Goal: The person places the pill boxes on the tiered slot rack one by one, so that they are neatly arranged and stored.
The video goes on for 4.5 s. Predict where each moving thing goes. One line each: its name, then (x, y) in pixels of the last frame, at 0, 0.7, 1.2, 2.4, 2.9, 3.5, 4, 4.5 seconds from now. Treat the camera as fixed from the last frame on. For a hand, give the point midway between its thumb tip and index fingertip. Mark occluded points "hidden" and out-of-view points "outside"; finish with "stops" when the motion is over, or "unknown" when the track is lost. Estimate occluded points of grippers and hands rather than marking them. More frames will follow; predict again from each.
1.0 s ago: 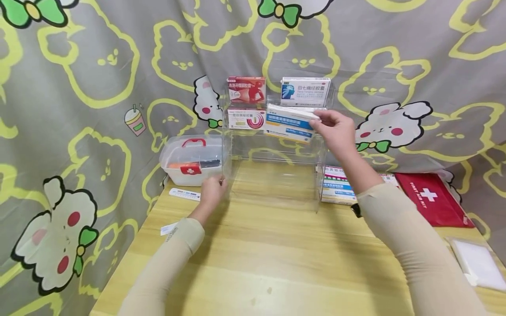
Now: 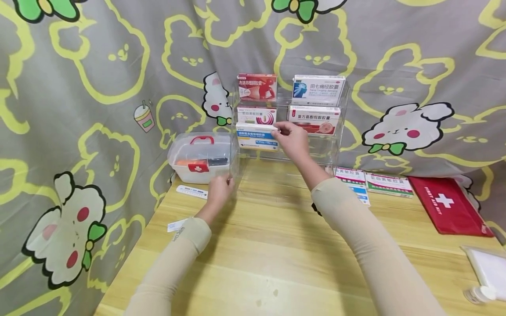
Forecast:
right hand: (274, 128) (272, 132) (273, 131) (358, 119) (355, 187) (359, 197) (365, 201) (379, 195)

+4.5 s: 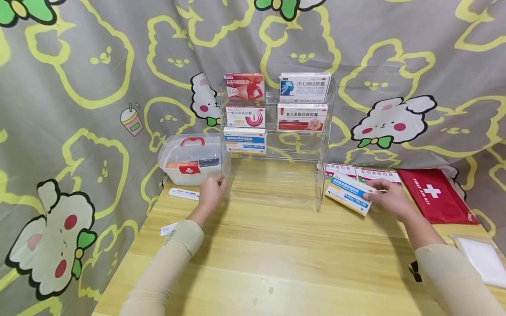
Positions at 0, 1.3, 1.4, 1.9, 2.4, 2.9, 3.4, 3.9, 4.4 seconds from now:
blue and white pill box: (349, 194) (354, 130) (346, 127) (299, 126) (293, 137) (297, 140) stops
right hand: (368, 189) (380, 120) (369, 117) (318, 117) (307, 126) (310, 135) (315, 131) (316, 131) (324, 114)

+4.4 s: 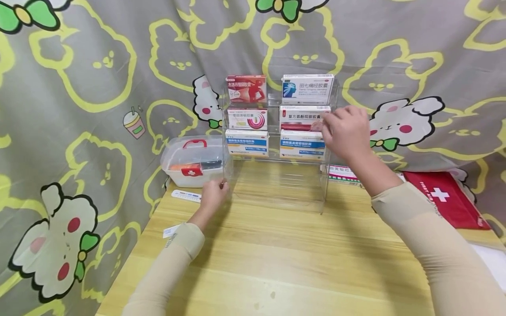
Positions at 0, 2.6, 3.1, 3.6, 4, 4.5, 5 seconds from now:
white pill box with green and magenta stripes: hidden (382, 188) (381, 191) (380, 193) (392, 186) (401, 155) (347, 151)
right hand: (327, 116) (398, 188) unknown

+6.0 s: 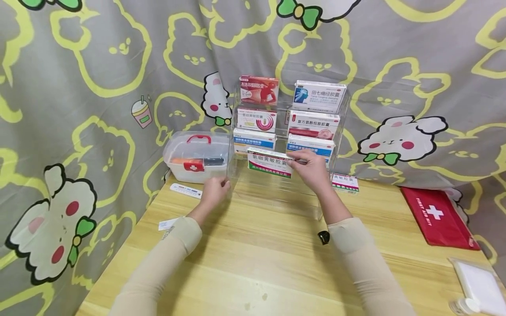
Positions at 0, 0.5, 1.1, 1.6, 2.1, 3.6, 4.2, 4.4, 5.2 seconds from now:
white pill box with green and magenta stripes: (270, 163) (257, 166) (253, 167) stops
white pill box with green and magenta stripes: (345, 183) (345, 183) (345, 183) (345, 183) (345, 183) (341, 180) (345, 190) (348, 191) (373, 156)
right hand: (288, 157) (274, 161) (269, 160) (273, 162) (285, 141) (349, 180) (353, 189) (358, 190) (402, 154)

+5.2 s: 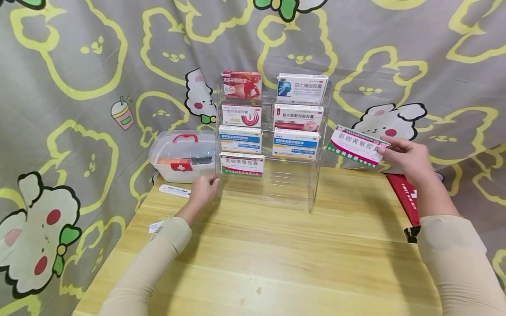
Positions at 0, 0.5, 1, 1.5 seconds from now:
white pill box with green and magenta stripes: (357, 147) (353, 135) (297, 151) (292, 155)
right hand: (385, 143) (383, 133) (318, 146) (310, 153)

